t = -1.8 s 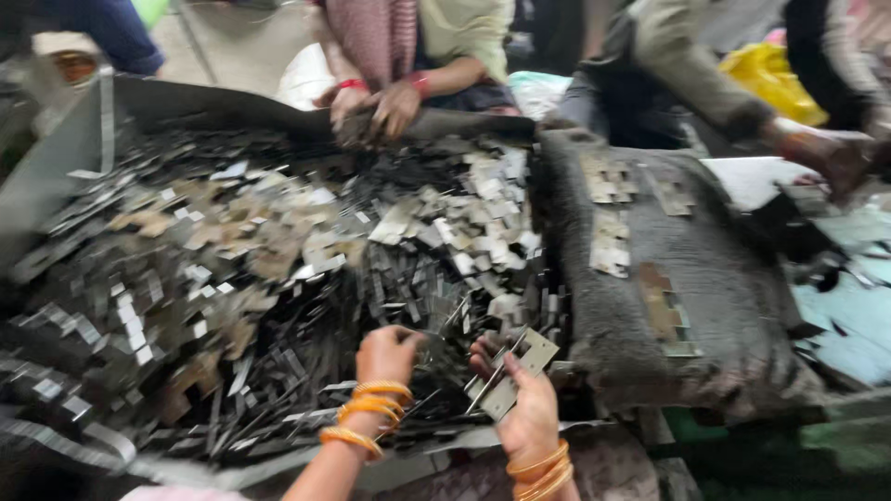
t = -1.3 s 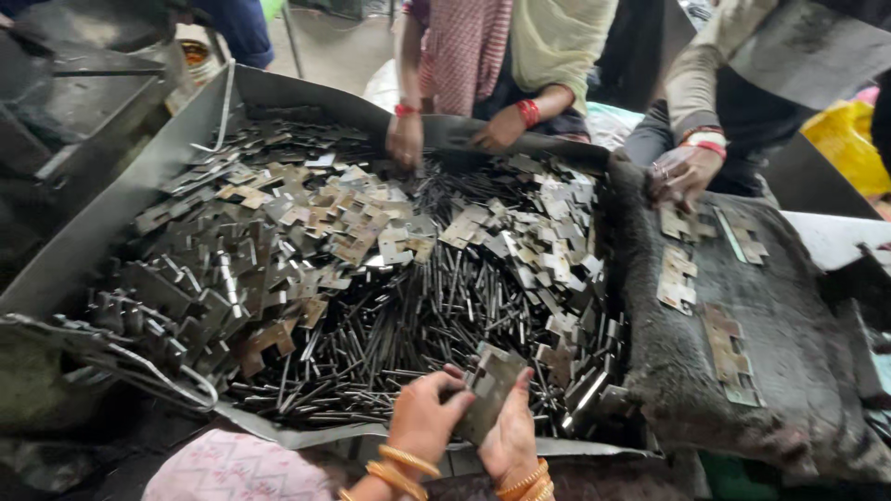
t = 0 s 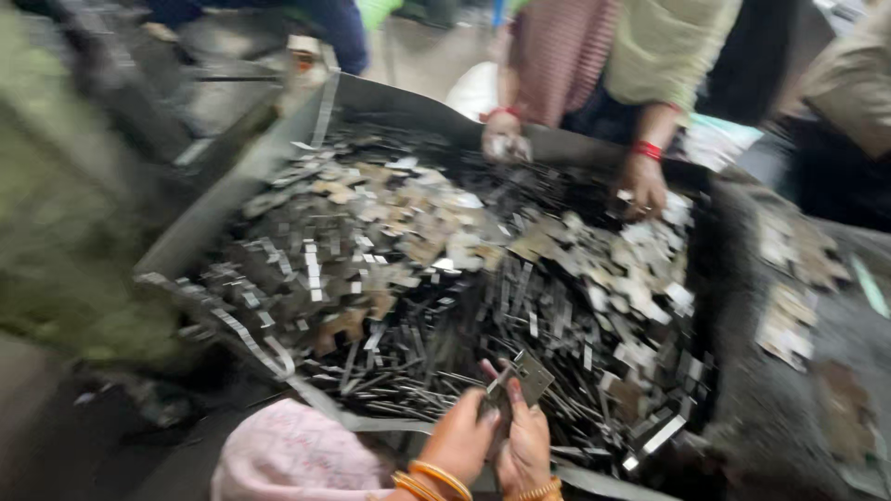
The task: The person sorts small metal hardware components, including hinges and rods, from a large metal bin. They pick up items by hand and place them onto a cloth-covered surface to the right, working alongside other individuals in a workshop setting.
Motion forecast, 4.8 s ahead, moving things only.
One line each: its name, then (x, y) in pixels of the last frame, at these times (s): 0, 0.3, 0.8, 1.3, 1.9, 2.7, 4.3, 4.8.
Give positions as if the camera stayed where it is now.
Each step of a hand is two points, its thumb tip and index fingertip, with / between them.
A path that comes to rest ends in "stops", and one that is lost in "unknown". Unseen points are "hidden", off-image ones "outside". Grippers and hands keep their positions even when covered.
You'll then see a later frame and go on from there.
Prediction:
steel hinge: (515, 385) (478, 412) outside outside stops
steel hinge: hidden hidden hidden (513, 416) (754, 325) (522, 419) (815, 326) (814, 339)
steel hinge: hidden hidden hidden hidden hidden hidden (461, 351) (574, 349)
left hand: (491, 396)/(479, 373) (458, 406)/(463, 392) (366, 322)/(356, 322) (500, 397)/(510, 387) (592, 359)/(582, 358) (518, 384)/(514, 372) (435, 349)/(438, 339) (474, 362)/(473, 364)
right hand: (514, 378)/(498, 367) (485, 437)/(490, 417) outside (510, 432)/(498, 401) (720, 332)/(712, 320) (556, 397)/(510, 375) (798, 328)/(853, 335) (589, 366)/(592, 376)

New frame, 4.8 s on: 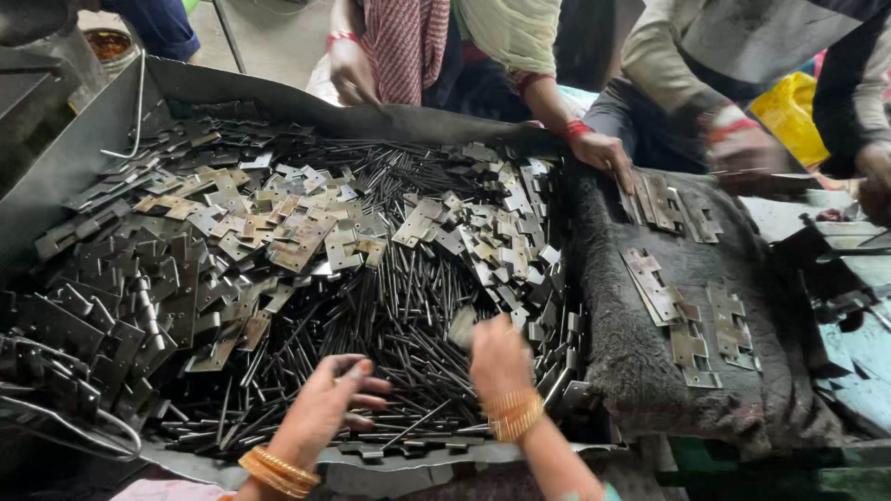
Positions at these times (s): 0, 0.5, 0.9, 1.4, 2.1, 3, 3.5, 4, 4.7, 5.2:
steel hinge: (465, 327) (658, 312) (528, 381) (424, 388) (505, 357) (637, 329) stops
steel hinge: hidden hidden hidden hidden hidden hidden (525, 340) (549, 403) (437, 378) (426, 418)
left hand: (365, 363)/(367, 364) (539, 326)/(521, 330) (399, 301)/(396, 286) (411, 395)/(402, 377) (321, 281)/(318, 289) (353, 378)/(361, 395) (380, 340)/(375, 339) (456, 299)/(444, 309) (416, 455)/(436, 419) (400, 427)/(399, 412)
right hand: (481, 340)/(485, 348) (642, 342)/(653, 328) (531, 359)/(522, 347) (434, 368)/(416, 359) (512, 382)/(518, 370) (413, 355)/(410, 352) (538, 369)/(531, 342) (559, 378)/(538, 369) (452, 370)/(428, 363) (439, 427)/(460, 366)

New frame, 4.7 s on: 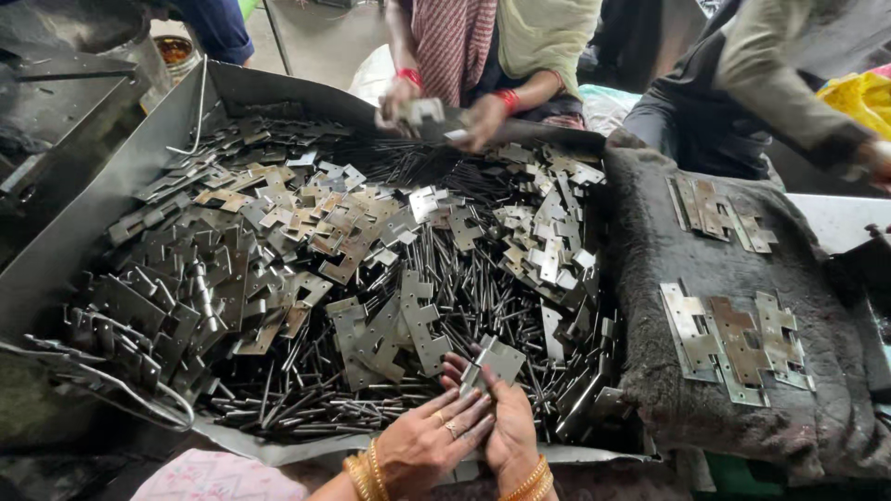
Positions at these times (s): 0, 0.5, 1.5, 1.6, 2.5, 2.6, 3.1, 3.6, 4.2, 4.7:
steel hinge: (490, 369) (477, 406) (703, 291) (726, 279) (725, 295) stops
steel hinge: hidden hidden hidden hidden (504, 302) (537, 285) (475, 387) (464, 385) (412, 424) (644, 324)
left hand: (467, 441)/(487, 407) (449, 416)/(448, 401) (373, 315)/(367, 310) (384, 322)/(380, 314) (440, 339)/(438, 334) (463, 327)/(462, 325) (362, 354)/(364, 359) (465, 350)/(465, 339) (404, 421)/(404, 409) (378, 363)/(353, 359)
right hand: (500, 367)/(476, 358) (486, 420)/(509, 362) (721, 276)/(791, 273) (654, 283)/(695, 296) (530, 308)/(530, 315) (534, 300)/(531, 296) (474, 374)/(468, 363) (514, 364)/(471, 358) (428, 411)/(436, 375) (636, 349)/(649, 348)

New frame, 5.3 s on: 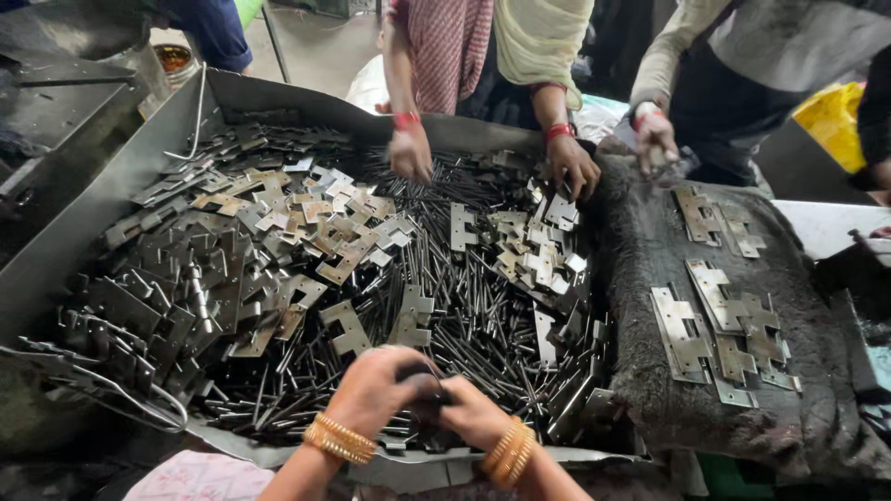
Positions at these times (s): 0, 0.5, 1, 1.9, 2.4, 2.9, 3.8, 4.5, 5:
steel hinge: (425, 390) (482, 300) (475, 392) (421, 420) (762, 344) (779, 342) hidden hidden hidden
steel hinge: hidden hidden (388, 355) (388, 355) (397, 342) (447, 398) (760, 359) (499, 385) (465, 407)
left hand: (425, 379)/(422, 360) (418, 321)/(421, 316) (370, 306)/(366, 298) (408, 425)/(411, 411) (394, 344)/(381, 341) (434, 385)/(432, 371) (551, 334)/(533, 333) (379, 332)/(396, 315) (484, 374)/(512, 334)
right hand: (434, 398)/(423, 382) (507, 311)/(503, 314) (475, 372)/(466, 365) (430, 430)/(434, 389) (745, 367)/(759, 366) (504, 379)/(489, 364) (705, 340)/(712, 332) (489, 364)/(484, 348) (515, 362)/(454, 367)

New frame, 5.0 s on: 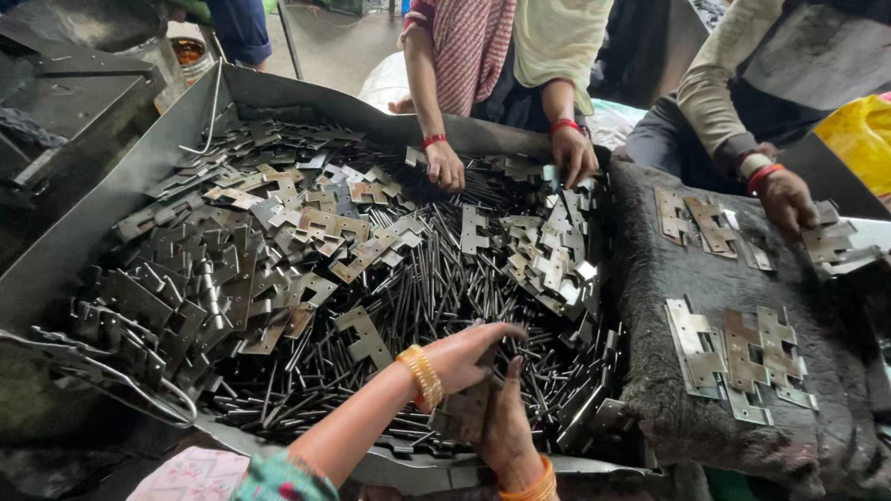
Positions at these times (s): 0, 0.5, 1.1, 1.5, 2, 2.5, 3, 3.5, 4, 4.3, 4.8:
steel hinge: (471, 404) (423, 430) (733, 295) (713, 291) (713, 291) (713, 291) (713, 291) (713, 291) hidden hidden hidden
steel hinge: hidden hidden (378, 336) (332, 331) (435, 344) (476, 271) (779, 486) (719, 488) (597, 440) (506, 436) (519, 428)
left hand: (488, 372)/(516, 331) (411, 434)/(413, 414) (353, 343)/(350, 332) (321, 339)/(317, 332) (357, 379)/(359, 369) (414, 360)/(415, 357) (601, 398)/(589, 356) (557, 381)/(551, 344) (400, 359)/(390, 345) (425, 300)/(412, 303) (431, 263)/(435, 255)
right hand: (518, 360)/(457, 364) (437, 417)/(450, 374) (729, 306)/(744, 314) (713, 288)/(775, 306) (445, 333)/(430, 330) (465, 301)/(478, 303) (757, 456)/(733, 446) (711, 466)/(691, 447) (598, 421)/(579, 409) (513, 410)/(494, 401) (520, 410)/(496, 399)

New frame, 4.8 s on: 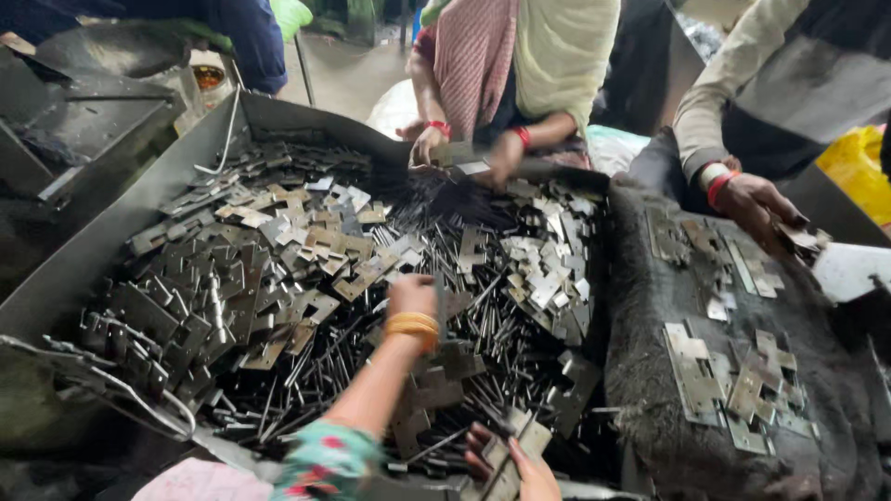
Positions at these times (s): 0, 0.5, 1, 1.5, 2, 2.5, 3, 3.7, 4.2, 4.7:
steel hinge: (510, 454) (430, 448) (362, 455) (688, 392) (734, 367) (784, 339) stops
steel hinge: hidden hidden hidden hidden (344, 379) (454, 399) (418, 289) (501, 317) (439, 294) (522, 387)
flat steel hinge leaf: hidden hidden hidden hidden hidden hidden hidden hidden (294, 413) (464, 379)
left hand: (428, 284)/(432, 276) (436, 405)/(435, 393) (372, 445)/(382, 430) (339, 323)/(336, 328) (320, 393)/(318, 376) (428, 469)/(442, 453) (358, 433)/(361, 415) (410, 280)/(406, 272) (285, 390)/(283, 380) (458, 357)/(456, 341)
right hand: (515, 435)/(491, 423) (468, 409)/(428, 403) (399, 456)/(404, 414) (676, 425)/(687, 420) (803, 344)/(835, 363) (459, 397)/(433, 391) (423, 298)/(432, 305) (490, 312)/(489, 314) (456, 304)/(459, 309) (521, 363)/(513, 357)

